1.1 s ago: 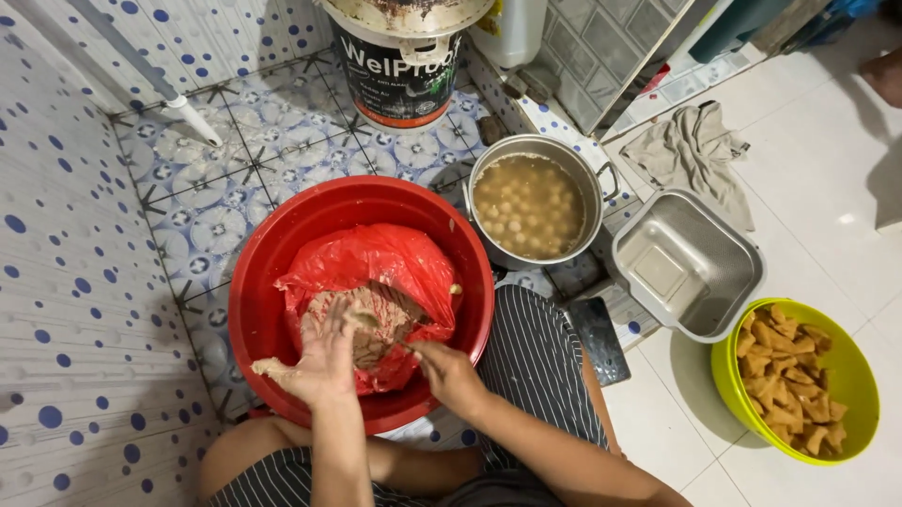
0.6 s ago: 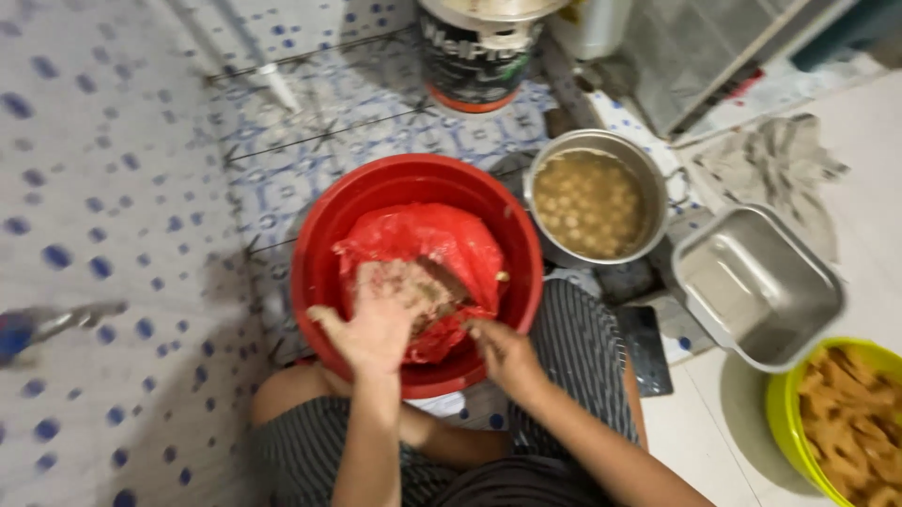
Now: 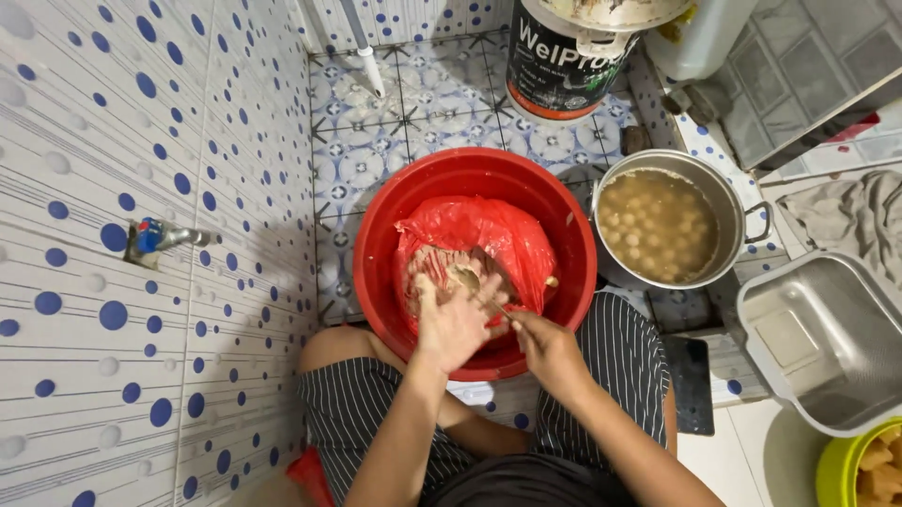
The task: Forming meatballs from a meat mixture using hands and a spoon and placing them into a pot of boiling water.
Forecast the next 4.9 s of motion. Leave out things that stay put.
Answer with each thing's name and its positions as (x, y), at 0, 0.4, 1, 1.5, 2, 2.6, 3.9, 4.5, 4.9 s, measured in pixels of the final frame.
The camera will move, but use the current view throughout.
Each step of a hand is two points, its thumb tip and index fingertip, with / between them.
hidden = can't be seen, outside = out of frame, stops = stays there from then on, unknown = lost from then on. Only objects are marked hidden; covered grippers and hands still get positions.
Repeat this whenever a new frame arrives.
gold metal spoon: (498, 307) (464, 347) (487, 327) (500, 301) (477, 328) (492, 306) (497, 311) (495, 311) (484, 336)
left hand: (415, 278)/(474, 263) (440, 299)/(476, 264) (447, 288)/(461, 269) (462, 291)/(443, 273) (463, 308)/(455, 279) (450, 291)/(467, 288) (452, 296)/(427, 265) (444, 291)/(466, 286) (441, 284)/(462, 275)
right hand: (516, 327)/(501, 316) (505, 364)/(488, 348) (517, 346)/(501, 352) (532, 332)/(519, 323) (510, 358)/(496, 348) (522, 342)/(511, 322) (523, 343)/(511, 333) (521, 345)/(510, 330) (517, 363)/(502, 354)

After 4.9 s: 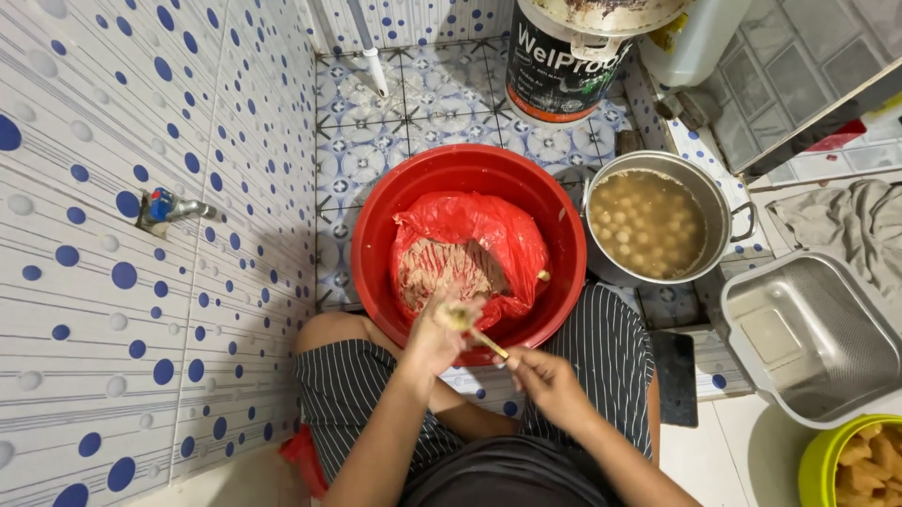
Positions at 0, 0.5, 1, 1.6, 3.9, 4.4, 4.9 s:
gold metal spoon: (481, 337) (500, 309) (507, 311) (504, 325) (482, 311) stops
left hand: (440, 286)/(461, 278) (453, 341)/(487, 295) (459, 306)/(468, 281) (450, 316)/(467, 276) (414, 302)/(416, 270) stops
right hand: (512, 365)/(498, 355) (522, 335)/(510, 335) (531, 330)/(519, 330) (528, 337)/(518, 340) unknown

